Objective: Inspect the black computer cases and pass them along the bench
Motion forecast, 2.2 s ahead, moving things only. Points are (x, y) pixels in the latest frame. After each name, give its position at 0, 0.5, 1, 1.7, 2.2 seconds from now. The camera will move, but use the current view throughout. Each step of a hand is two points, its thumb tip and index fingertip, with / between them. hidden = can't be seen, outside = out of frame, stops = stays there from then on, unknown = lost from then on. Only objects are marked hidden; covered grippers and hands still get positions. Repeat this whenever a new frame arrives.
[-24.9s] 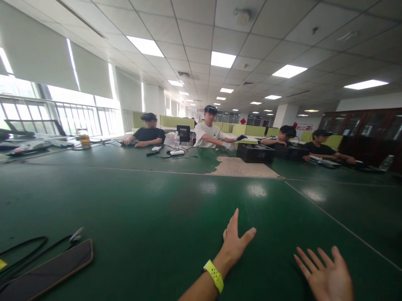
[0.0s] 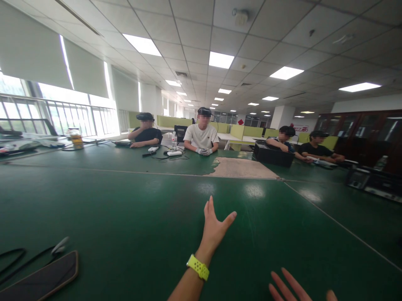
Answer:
black open computer case: hidden outside (330, 218) (269, 181) (259, 186)
left hand: (233, 213)/(211, 197) (246, 225)/(226, 199) (240, 219)/(227, 200) (198, 199)/(192, 193) (214, 200)/(206, 193)

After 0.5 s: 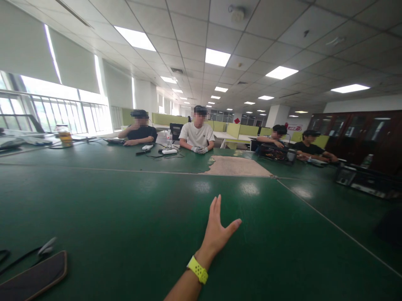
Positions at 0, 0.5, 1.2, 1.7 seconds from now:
black open computer case: (391, 227) (316, 212) (262, 179) (252, 183)
left hand: (238, 221)/(219, 197) (232, 216)/(220, 198) (192, 197)/(186, 191) (207, 197)/(200, 191)

